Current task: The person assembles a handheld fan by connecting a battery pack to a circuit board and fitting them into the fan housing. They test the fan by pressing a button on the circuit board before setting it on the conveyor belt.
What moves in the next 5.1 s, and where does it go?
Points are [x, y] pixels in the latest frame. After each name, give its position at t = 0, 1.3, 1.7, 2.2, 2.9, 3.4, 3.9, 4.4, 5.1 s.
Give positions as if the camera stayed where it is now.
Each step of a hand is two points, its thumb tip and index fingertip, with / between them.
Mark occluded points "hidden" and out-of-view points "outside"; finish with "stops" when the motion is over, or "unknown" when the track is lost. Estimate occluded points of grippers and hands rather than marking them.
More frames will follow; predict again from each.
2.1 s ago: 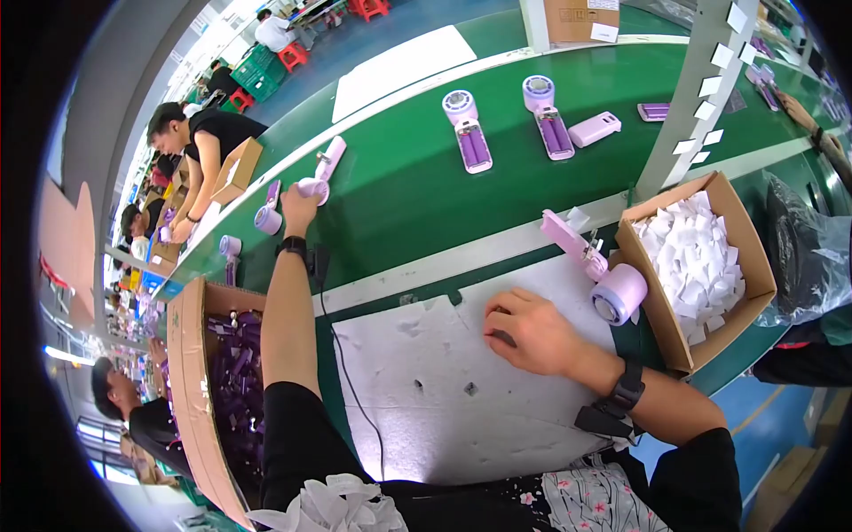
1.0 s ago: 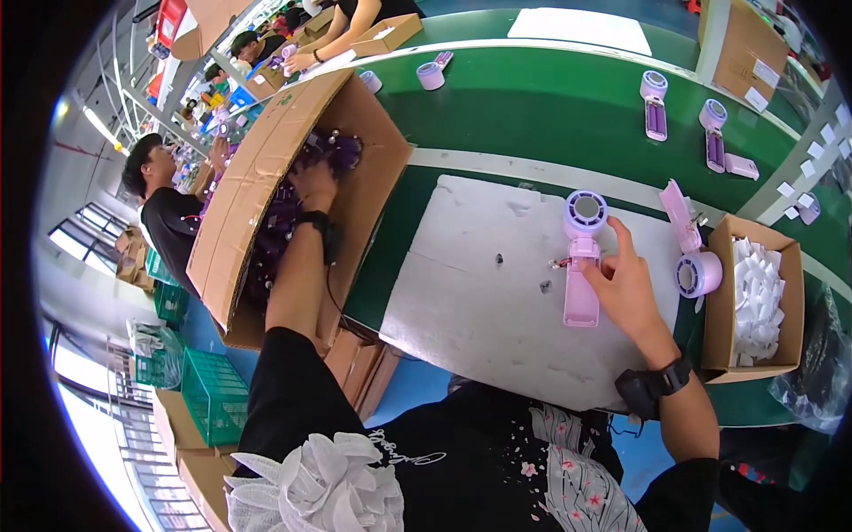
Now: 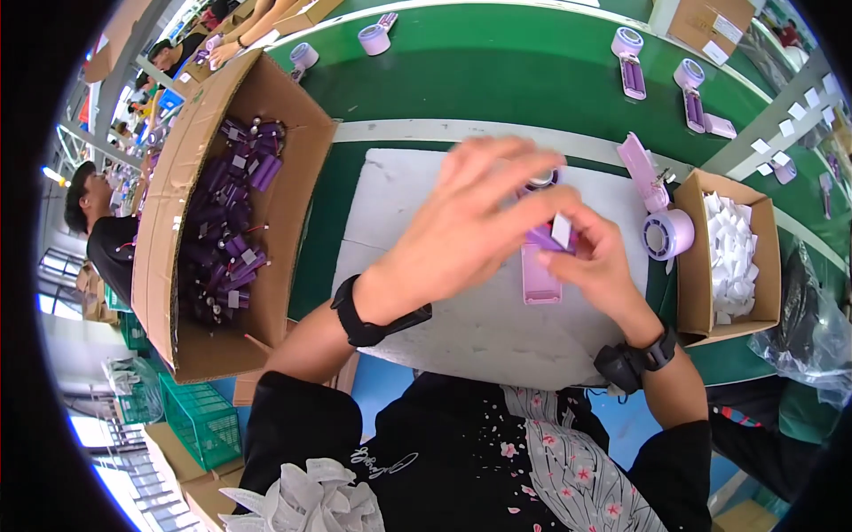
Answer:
lilac handheld fan: [541, 259] [561, 221] [561, 220] [561, 218] [555, 221] [554, 222] [558, 224] stops
purple battery pack: [551, 237] [589, 267] [583, 267] [582, 271] [579, 273] [588, 266] stops
left hand: [527, 225]/[557, 184] [540, 264]/[550, 243] [538, 261]/[552, 243] [533, 264]/[551, 254] [547, 245]/[528, 251] [549, 233]/[533, 249] [529, 261]/[545, 233] [529, 254]/[541, 226] [533, 254]/[549, 225]
right hand: [541, 254]/[538, 208] [564, 264]/[564, 245] [566, 267]/[563, 241] [562, 271]/[562, 241] [556, 268]/[555, 237] [556, 254]/[554, 243] [558, 263]/[559, 256] stops

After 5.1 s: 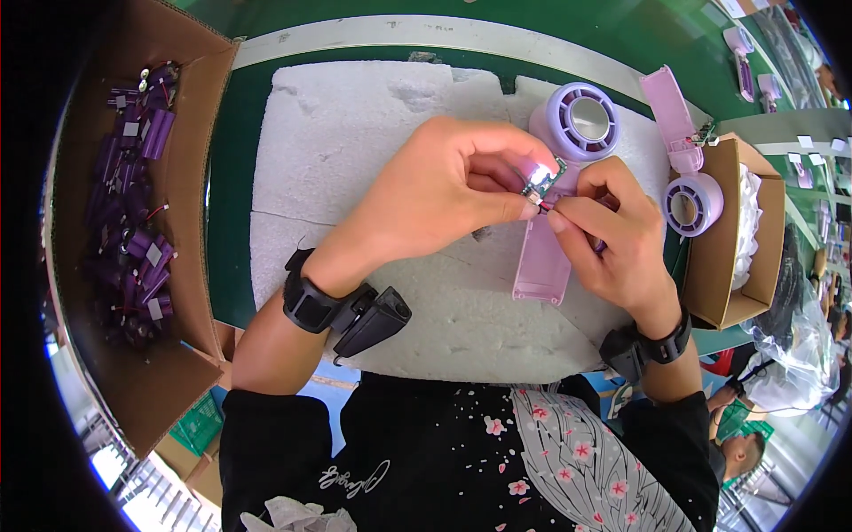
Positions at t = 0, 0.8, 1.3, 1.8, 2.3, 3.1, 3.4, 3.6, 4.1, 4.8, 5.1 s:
lilac handheld fan: [566, 180] [562, 179] [561, 179] [565, 181] [562, 183] [560, 184] [557, 183] [561, 182] [557, 184] [561, 184] [540, 157]
purple battery pack: [602, 229] [601, 228] [599, 229] [588, 244] [597, 244] [606, 229] [605, 226] [610, 228] [603, 238] [598, 240] [593, 219]
left hand: [524, 213]/[546, 173] [519, 207]/[554, 174] [521, 202]/[553, 184] [536, 207]/[560, 165] [531, 219]/[563, 176] [529, 221]/[568, 175] [526, 220]/[564, 177] [530, 218]/[561, 180] [533, 215]/[560, 178] [527, 216]/[574, 202] [510, 191]/[551, 168]
right hand: [555, 222]/[562, 215] [553, 210]/[572, 170] [554, 209]/[572, 174] [567, 199]/[577, 176] [574, 208]/[584, 194] [575, 208]/[583, 190] [570, 212]/[577, 193] [575, 206]/[582, 189] [575, 207]/[577, 188] [567, 235]/[583, 211] [566, 229]/[582, 189]

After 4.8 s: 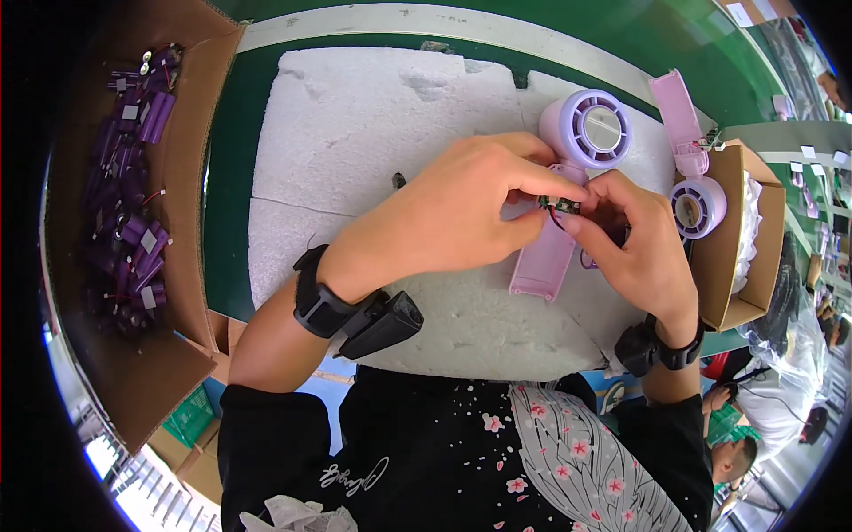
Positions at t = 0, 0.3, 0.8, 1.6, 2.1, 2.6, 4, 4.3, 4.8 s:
lilac handheld fan: [568, 182] [548, 154] [543, 154] [532, 150] [536, 144] [548, 144] [562, 150] stops
purple battery pack: [602, 239] [599, 218] [586, 217] [573, 206] [576, 199] [596, 209] [609, 213] [598, 274] [612, 263]
left hand: [534, 213]/[581, 201] [517, 187]/[559, 165] [515, 188]/[550, 163] [500, 175]/[537, 155] [505, 171]/[538, 151] [522, 171]/[556, 151] [533, 175]/[566, 151] [530, 185]/[565, 160] [535, 193]/[576, 157]
right hand: [572, 233]/[588, 210] [572, 227]/[589, 188] [606, 246]/[618, 228] [595, 230]/[602, 225] [606, 220]/[611, 203] [621, 235]/[636, 222] [602, 242]/[604, 178] [601, 295]/[587, 188] [615, 328]/[598, 183]

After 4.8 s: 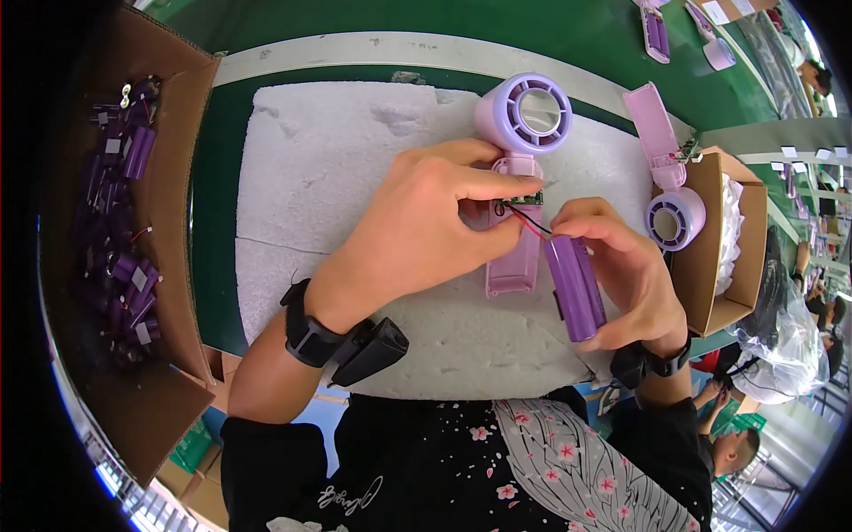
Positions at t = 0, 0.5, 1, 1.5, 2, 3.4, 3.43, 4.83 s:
lilac handheld fan: [518, 177] [514, 178] [515, 180] [533, 177] [539, 178] [535, 181] [536, 181] [639, 12]
purple battery pack: [575, 287] [527, 275] [517, 263] [537, 252] [542, 251] [532, 250] [533, 250] [651, 28]
left hand: [495, 222]/[534, 184] [499, 214]/[526, 186] [500, 209]/[538, 182] [515, 206]/[550, 182] [530, 216]/[555, 180] [528, 229]/[549, 178] [530, 230]/[552, 179] [206, 139]/[195, 108]
right hand: [583, 349]/[558, 208] [530, 315]/[533, 220] [524, 301]/[529, 236] [545, 290]/[551, 245] [545, 287]/[580, 266] [551, 250]/[550, 216] [548, 257]/[548, 221] [532, 227]/[521, 219]

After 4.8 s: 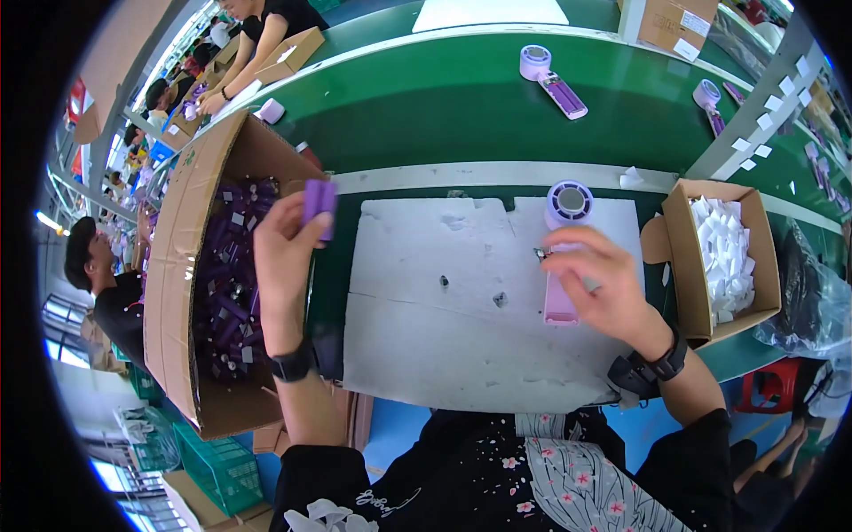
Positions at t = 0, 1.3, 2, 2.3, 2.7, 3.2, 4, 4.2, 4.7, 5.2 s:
lilac handheld fan: [566, 246] [572, 257] stops
purple battery pack: [318, 209] [591, 302] [586, 308] [579, 315] [613, 292] [602, 300] [605, 302] [605, 302] [611, 300] [615, 297]
left hand: [326, 220]/[316, 197] [538, 294]/[553, 272] [525, 288]/[543, 282] [529, 297]/[546, 288] [545, 297]/[552, 282] [549, 278]/[548, 279] [536, 296]/[554, 272] [536, 291]/[550, 262] stops
right hand: [556, 282]/[542, 274] [573, 295]/[577, 281] [577, 306]/[570, 288] [568, 312]/[560, 288] [579, 282]/[586, 270] [573, 290]/[574, 281] [574, 302]/[570, 290] [575, 301]/[571, 289] [577, 299]/[576, 287] [581, 301]/[578, 285]

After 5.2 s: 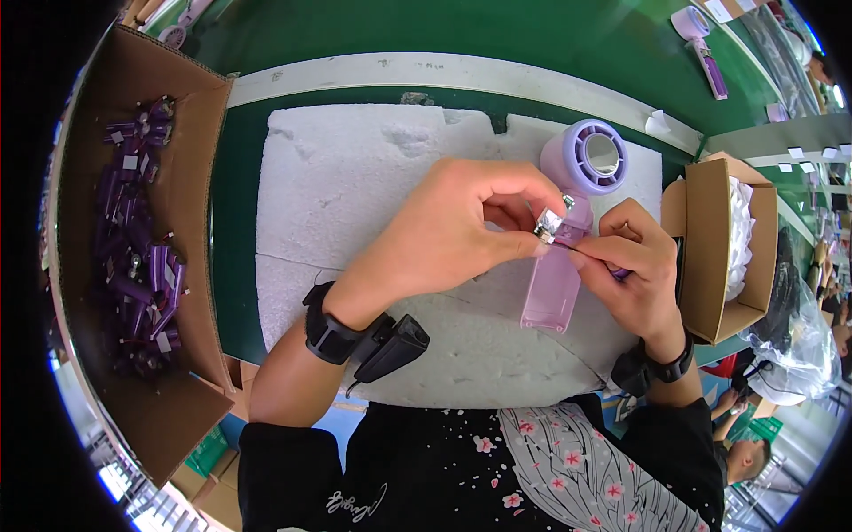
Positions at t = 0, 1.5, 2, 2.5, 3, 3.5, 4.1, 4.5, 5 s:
left hand: [534, 252]/[557, 215] [547, 250]/[572, 225] [547, 243]/[573, 223] [556, 247]/[575, 210] [551, 244]/[570, 206] [546, 245]/[532, 236] [547, 257]/[556, 217] [542, 251]/[574, 217] [539, 236]/[572, 217]
right hand: [575, 263]/[576, 246] [576, 253]/[590, 217] [572, 247]/[584, 208] [580, 239]/[589, 210] [586, 241]/[595, 222] [582, 237]/[594, 223] [582, 249]/[585, 231] stops

